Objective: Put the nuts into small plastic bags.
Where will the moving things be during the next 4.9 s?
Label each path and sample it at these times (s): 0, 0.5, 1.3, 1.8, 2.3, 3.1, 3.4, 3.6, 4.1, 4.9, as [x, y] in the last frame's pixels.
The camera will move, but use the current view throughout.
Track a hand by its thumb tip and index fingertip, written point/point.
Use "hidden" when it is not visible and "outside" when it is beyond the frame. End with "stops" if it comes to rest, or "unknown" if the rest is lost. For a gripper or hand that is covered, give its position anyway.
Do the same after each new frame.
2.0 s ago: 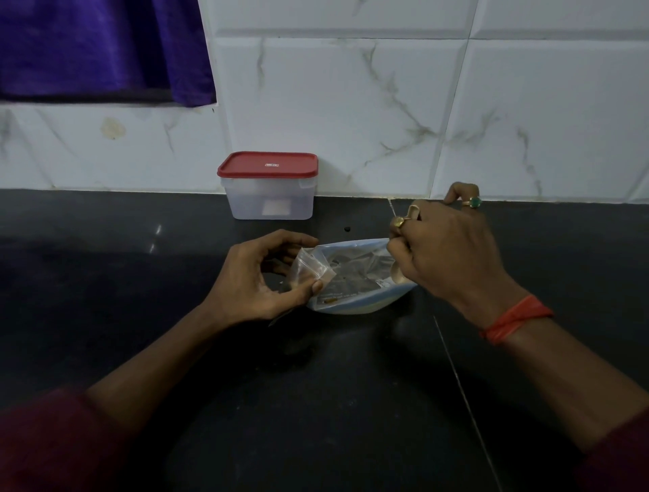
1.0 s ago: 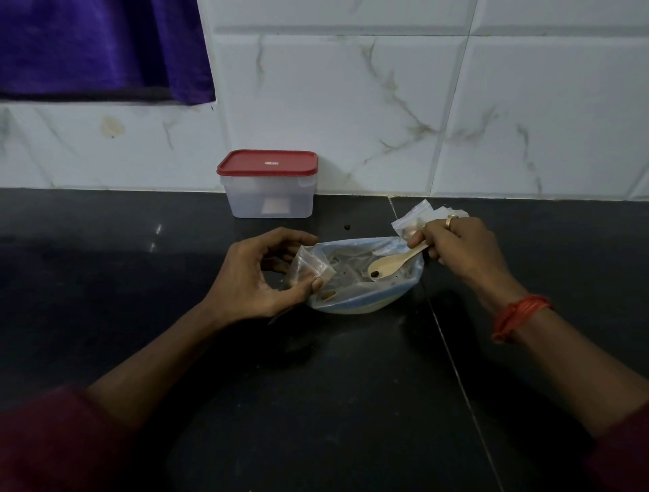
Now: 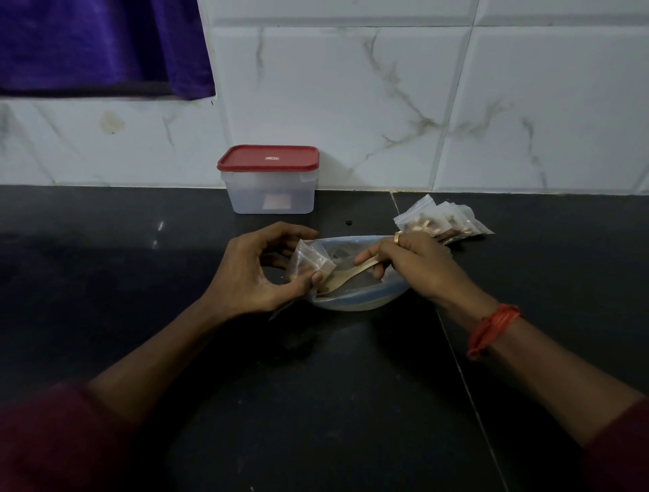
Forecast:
small clear bag of nuts: [309, 265] [308, 264] [309, 262] [313, 258] [323, 279] [351, 285] [352, 295] [347, 290] [338, 288] [342, 290]
small wooden spoon: [348, 274] [373, 252] [371, 231] [372, 267] [375, 270] [383, 275] stops
left hand: [319, 274]/[315, 231] [319, 273]/[315, 232] [316, 269]/[313, 228] [323, 265]/[316, 216] [339, 278]/[331, 223] [307, 238]/[316, 222] [323, 254]/[328, 240] [332, 262]/[332, 258] [332, 253]/[332, 246] [330, 255]/[333, 249]
right hand: [376, 245]/[353, 260] [410, 219]/[385, 235] [411, 222]/[389, 216] [381, 252]/[360, 232] [340, 261]/[334, 255] [366, 268]/[369, 256] [364, 274]/[367, 260] [363, 276]/[366, 255] [351, 262]/[351, 249] [348, 262]/[345, 245]

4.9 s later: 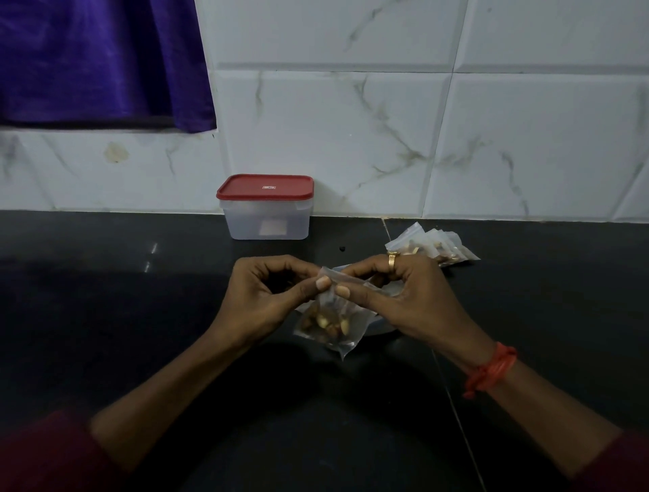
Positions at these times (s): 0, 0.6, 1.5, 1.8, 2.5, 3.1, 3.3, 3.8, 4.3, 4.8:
small clear bag of nuts: [335, 317] [334, 309] [324, 297] [322, 291] [324, 300] [320, 310] [321, 310] [326, 306] [336, 301] [334, 314]
left hand: [323, 284]/[326, 277] [321, 274]/[321, 272] [309, 264]/[315, 263] [305, 259]/[312, 257] [328, 277]/[317, 255] [327, 286]/[326, 281] [331, 281]/[329, 281] [325, 281]/[323, 280] [313, 280]/[312, 279] [328, 290]/[330, 272]
right hand: [341, 290]/[338, 274] [348, 278]/[349, 274] [352, 273]/[355, 270] [360, 270]/[361, 265] [354, 271]/[357, 267] [342, 281]/[343, 277] [340, 279]/[345, 277] [348, 274]/[354, 276] [362, 268]/[364, 265] [349, 281]/[351, 279]

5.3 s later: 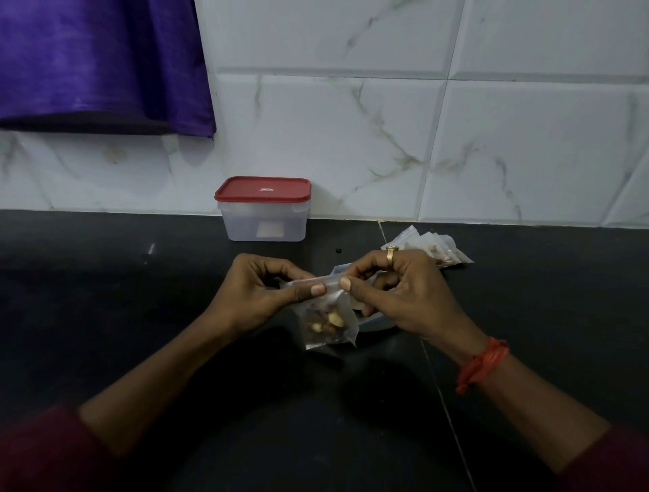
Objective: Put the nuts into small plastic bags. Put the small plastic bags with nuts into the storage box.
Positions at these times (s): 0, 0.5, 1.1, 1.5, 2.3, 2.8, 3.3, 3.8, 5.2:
small clear bag of nuts: [327, 313] [356, 282] [404, 229] [396, 232] [391, 244] stops
small wooden spoon: [362, 305] [362, 305] [362, 305] [362, 305] [362, 305] [374, 297] [375, 209] [326, 221] [316, 229]
large clear zip bag with blue seal: [370, 319] [370, 319] [385, 291] [370, 287] [370, 288] [357, 289] [330, 274] [322, 270] [335, 280]
left hand: [317, 289]/[317, 287] [292, 272]/[284, 285] [343, 344]/[349, 307] [323, 326]/[320, 305] [325, 327]/[320, 299] [322, 321]/[324, 290] [298, 301]/[296, 268] [297, 307]/[297, 276] [284, 272]/[282, 276]
right hand: [342, 282]/[345, 281] [380, 246]/[384, 247] [427, 194]/[428, 202] [408, 201]/[406, 209] [387, 265]/[388, 270] [385, 292]/[378, 286] [389, 216]/[388, 209] [334, 225]/[335, 225] [388, 267]/[381, 272]

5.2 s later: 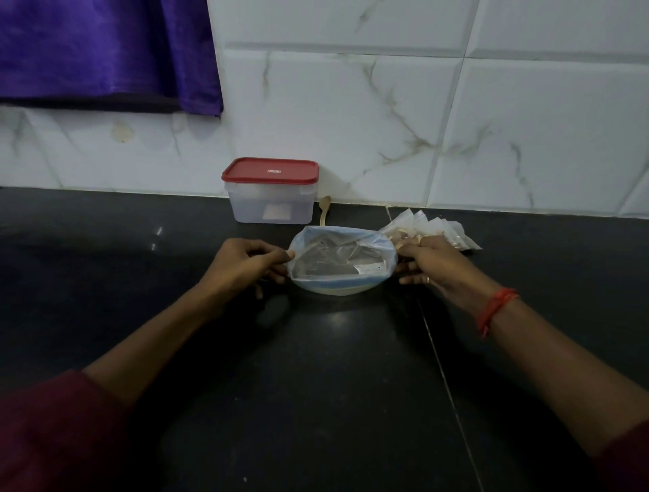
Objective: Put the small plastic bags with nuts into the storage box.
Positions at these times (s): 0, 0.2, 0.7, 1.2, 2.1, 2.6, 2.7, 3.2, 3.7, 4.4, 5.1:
left hand: [290, 253]/[288, 257] [292, 254]/[291, 257] [294, 260]/[290, 250] [275, 255]/[271, 249] [282, 255]/[279, 255] [292, 256]/[298, 255] [293, 257]/[296, 256] [282, 244]/[275, 242] [285, 241]/[276, 232] [285, 245]/[289, 242] [295, 257]/[297, 253]
right hand: [395, 251]/[387, 256] [389, 250]/[385, 251] [391, 260]/[376, 244] [402, 253]/[398, 249] [409, 254]/[386, 240] [391, 277]/[390, 264] [388, 275]/[386, 259] [386, 255]/[386, 242] [401, 251]/[391, 245] [376, 263]/[369, 254] [375, 259]/[372, 253]

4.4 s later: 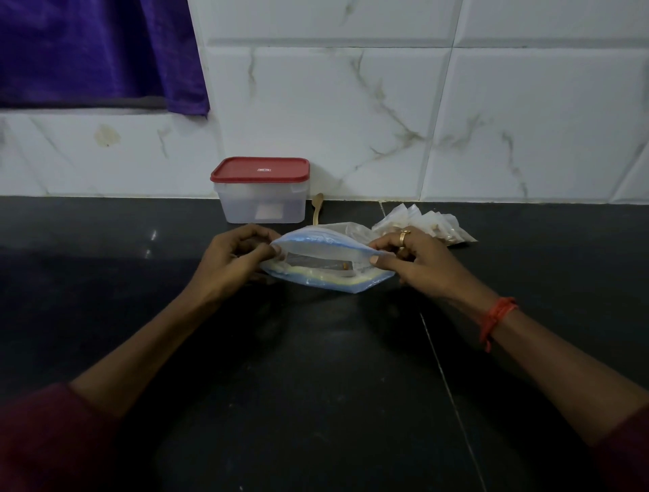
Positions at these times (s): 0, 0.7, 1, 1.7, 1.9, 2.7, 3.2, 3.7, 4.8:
left hand: [276, 245]/[281, 242] [287, 257]/[289, 252] [295, 280]/[279, 278] [273, 242]/[280, 247] [276, 250]/[280, 247] [283, 247]/[289, 251] [286, 252]/[288, 247] [268, 252]/[262, 245] [267, 252]/[258, 246]
right hand: [370, 259]/[363, 251] [368, 255]/[366, 249] [367, 265]/[378, 256] [387, 255]/[380, 256] [386, 258]/[379, 252] [386, 236]/[385, 238] [387, 232]/[380, 234] [392, 247]/[384, 229] [361, 273]/[372, 263]

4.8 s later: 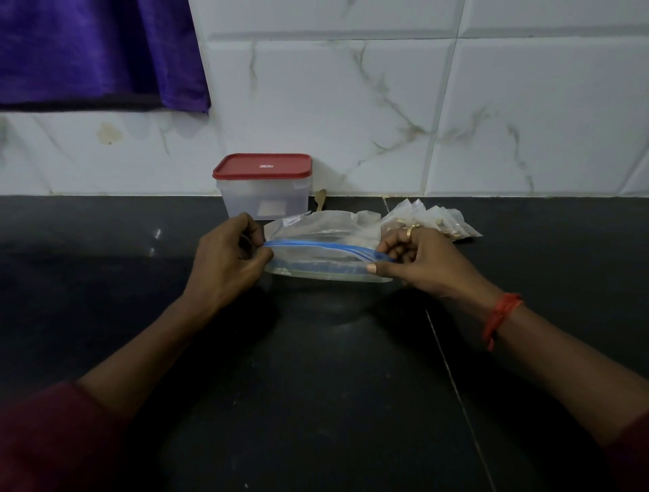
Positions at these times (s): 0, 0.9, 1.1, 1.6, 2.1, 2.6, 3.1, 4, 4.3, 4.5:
large clear zip bag with blue seal: [326, 246] [334, 246] [331, 250] [333, 243] [326, 230] [316, 263] [327, 299] [320, 286] stops
left hand: [269, 249]/[261, 243] [279, 247]/[293, 240] [282, 242]/[286, 244] [285, 248]/[289, 239] [262, 240]/[259, 238] [270, 205]/[270, 232] [331, 223]/[318, 238] [275, 213]/[265, 239] [264, 261]/[247, 295] [274, 298]/[264, 310]
right hand: [364, 269]/[376, 259] [392, 244]/[378, 237] [383, 239]/[376, 245] [383, 238]/[378, 235] [398, 236]/[406, 238] [394, 243]/[394, 236] [399, 239]/[395, 233] [410, 247]/[394, 231] [320, 373]/[329, 319] [326, 370]/[330, 331]

